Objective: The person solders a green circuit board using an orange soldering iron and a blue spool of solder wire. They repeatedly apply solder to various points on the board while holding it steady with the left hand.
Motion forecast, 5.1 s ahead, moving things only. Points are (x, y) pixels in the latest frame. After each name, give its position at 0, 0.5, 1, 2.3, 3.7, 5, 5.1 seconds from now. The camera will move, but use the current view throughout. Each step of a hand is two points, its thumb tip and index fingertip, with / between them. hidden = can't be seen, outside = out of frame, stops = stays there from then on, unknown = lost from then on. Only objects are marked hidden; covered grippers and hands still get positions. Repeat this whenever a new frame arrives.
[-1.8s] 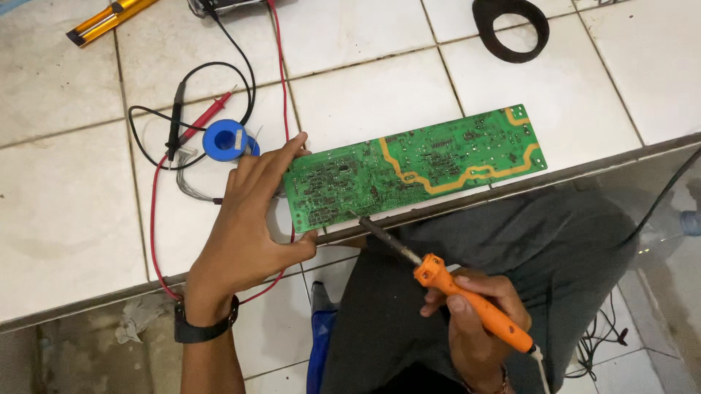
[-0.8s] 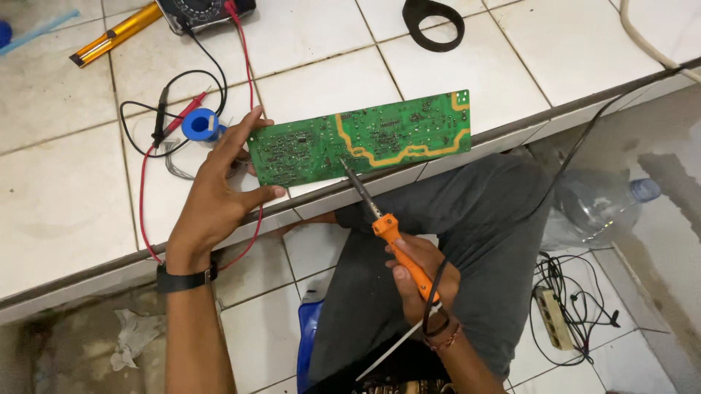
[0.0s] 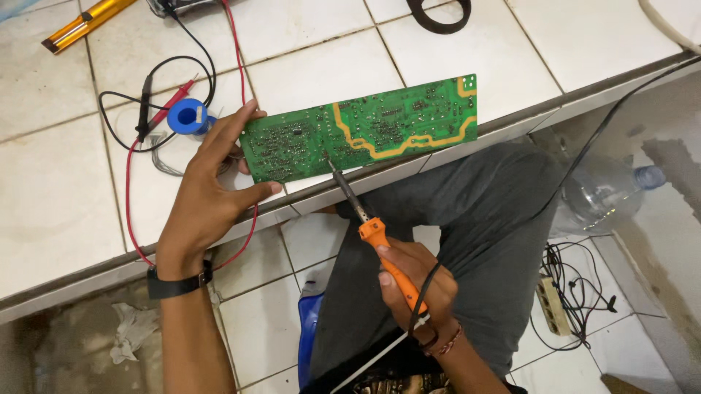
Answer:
orange soldering iron: (377, 238) (373, 236) (376, 229) (385, 233) (388, 231) (402, 226) (412, 227)
left hand: (279, 188)/(256, 101) (277, 188)/(258, 105) (280, 190)/(260, 107) (280, 189)/(264, 109) (282, 190)/(267, 110) stops
right hand: (385, 273)/(382, 250) (379, 275)/(377, 250) (380, 266)/(380, 240) (389, 267)/(390, 247) (395, 266)/(391, 244) (416, 259)/(410, 236) (430, 263)/(422, 238)

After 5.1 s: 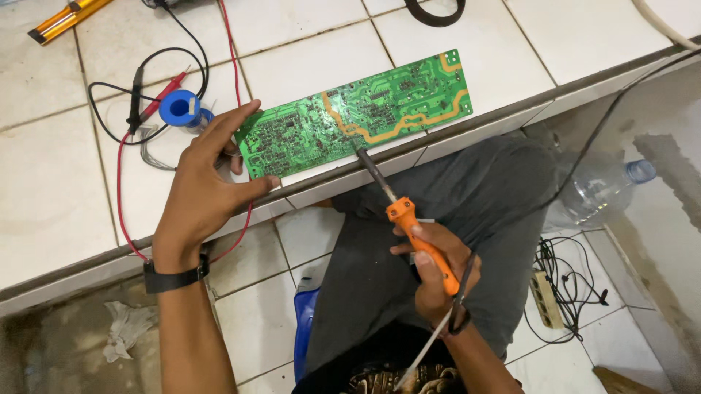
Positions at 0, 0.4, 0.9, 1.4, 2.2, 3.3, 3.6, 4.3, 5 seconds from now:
orange soldering iron: (405, 218) (402, 216) (418, 205) (384, 194) (375, 190) (369, 193) (391, 173) (405, 121) (404, 121)
right hand: (423, 254)/(415, 229) (416, 252)/(414, 229) (440, 216)/(440, 199) (397, 228)/(400, 196) (394, 217)/(392, 193) (385, 228)/(384, 199) (412, 199)/(406, 175) (425, 126)/(425, 112) (427, 121)/(426, 108)

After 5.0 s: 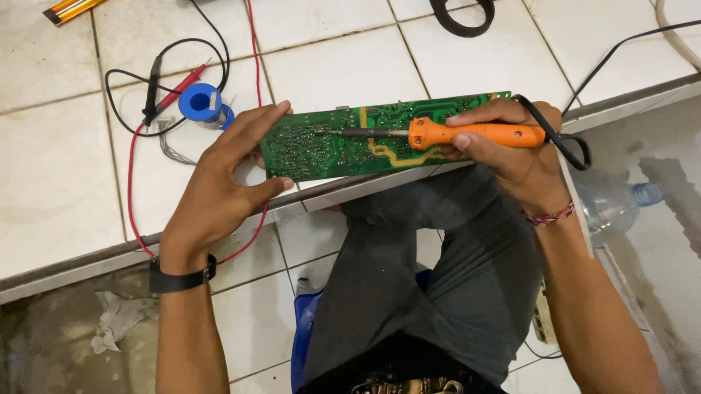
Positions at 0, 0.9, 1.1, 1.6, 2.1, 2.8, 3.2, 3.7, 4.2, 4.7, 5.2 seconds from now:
orange soldering iron: (430, 134) (439, 130) (431, 127) (431, 124) (437, 127) (432, 123) (435, 123) (438, 123) (432, 120) (413, 121) (423, 164)
right hand: (454, 136)/(453, 122) (463, 132)/(461, 119) (453, 130)/(451, 116) (450, 129)/(447, 117) (462, 129)/(459, 117) (456, 126)/(452, 114) (457, 125)/(454, 113) (462, 125)/(459, 114) (456, 123)/(452, 112) (432, 126)/(429, 114) (447, 170)/(444, 155)

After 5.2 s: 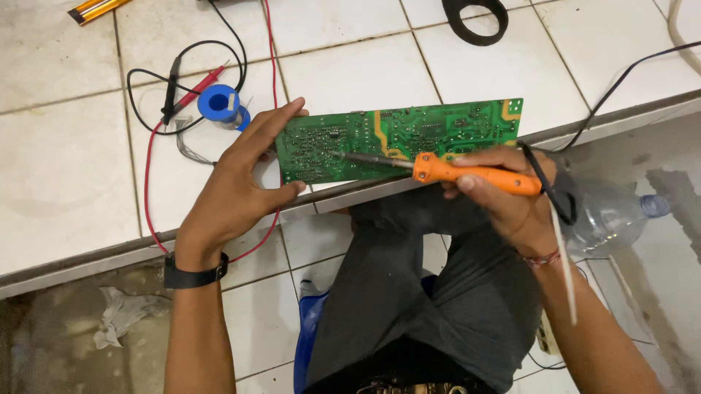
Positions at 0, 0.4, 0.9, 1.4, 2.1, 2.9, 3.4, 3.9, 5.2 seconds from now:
orange soldering iron: (436, 170) (403, 192) (396, 210) (399, 218) (405, 186) (406, 186) (401, 188) (408, 190) (410, 189)
left hand: (299, 188)/(304, 100) (286, 190)/(304, 100) (283, 190)/(303, 101) (286, 191)/(304, 101) (282, 191)/(300, 98) (281, 191)/(300, 98) (283, 190)/(302, 97) (284, 190)/(303, 100) (288, 188)/(305, 104)
right hand: (460, 177)/(456, 162) (420, 203)/(418, 185) (409, 228)/(408, 212) (408, 235)/(410, 219) (423, 194)/(420, 180) (422, 196)/(417, 179) (414, 204)/(410, 183) (420, 207)/(416, 186) (429, 192)/(425, 180)

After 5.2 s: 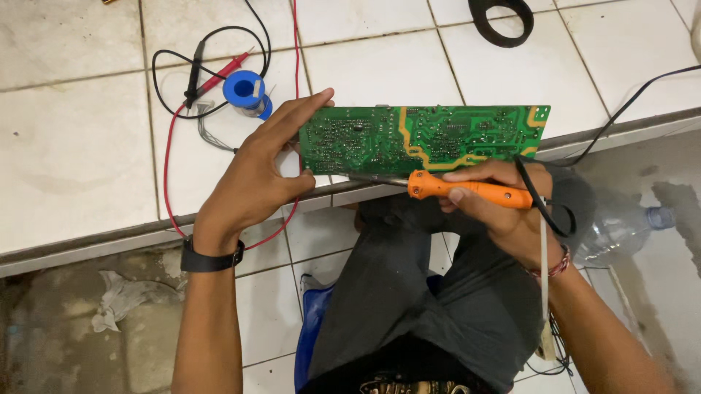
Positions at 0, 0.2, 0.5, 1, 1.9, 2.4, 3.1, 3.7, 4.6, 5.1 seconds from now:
orange soldering iron: (430, 186) (437, 188) (451, 188) (441, 203) (427, 236) (420, 248) (412, 238) (412, 227) (442, 205) (444, 192)
right hand: (449, 190)/(446, 177) (457, 196)/(454, 182) (474, 197)/(470, 185) (460, 220)/(459, 203) (436, 259)/(442, 239) (432, 274)/(439, 254) (426, 260)/(428, 243) (428, 249)/(431, 230) (471, 211)/(465, 202) (467, 196)/(463, 188)

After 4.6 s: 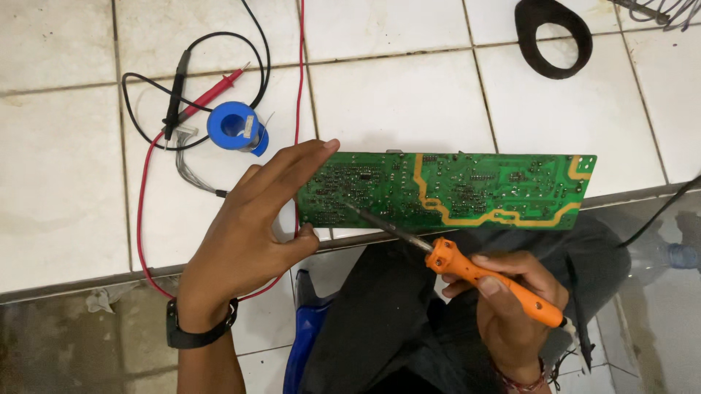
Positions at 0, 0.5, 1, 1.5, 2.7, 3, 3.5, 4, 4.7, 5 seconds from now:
orange soldering iron: (455, 263) (459, 249) (464, 250) (463, 250) (465, 240) (463, 250) (457, 264) (457, 261) (453, 270) (456, 274)
right hand: (488, 278)/(481, 262) (486, 262)/(481, 246) (493, 261)/(488, 247) (493, 266)/(489, 251) (494, 245)/(488, 237) (491, 268)/(488, 250) (480, 286)/(479, 267) (469, 289)/(472, 268) (467, 298)/(470, 277) (474, 299)/(480, 279)

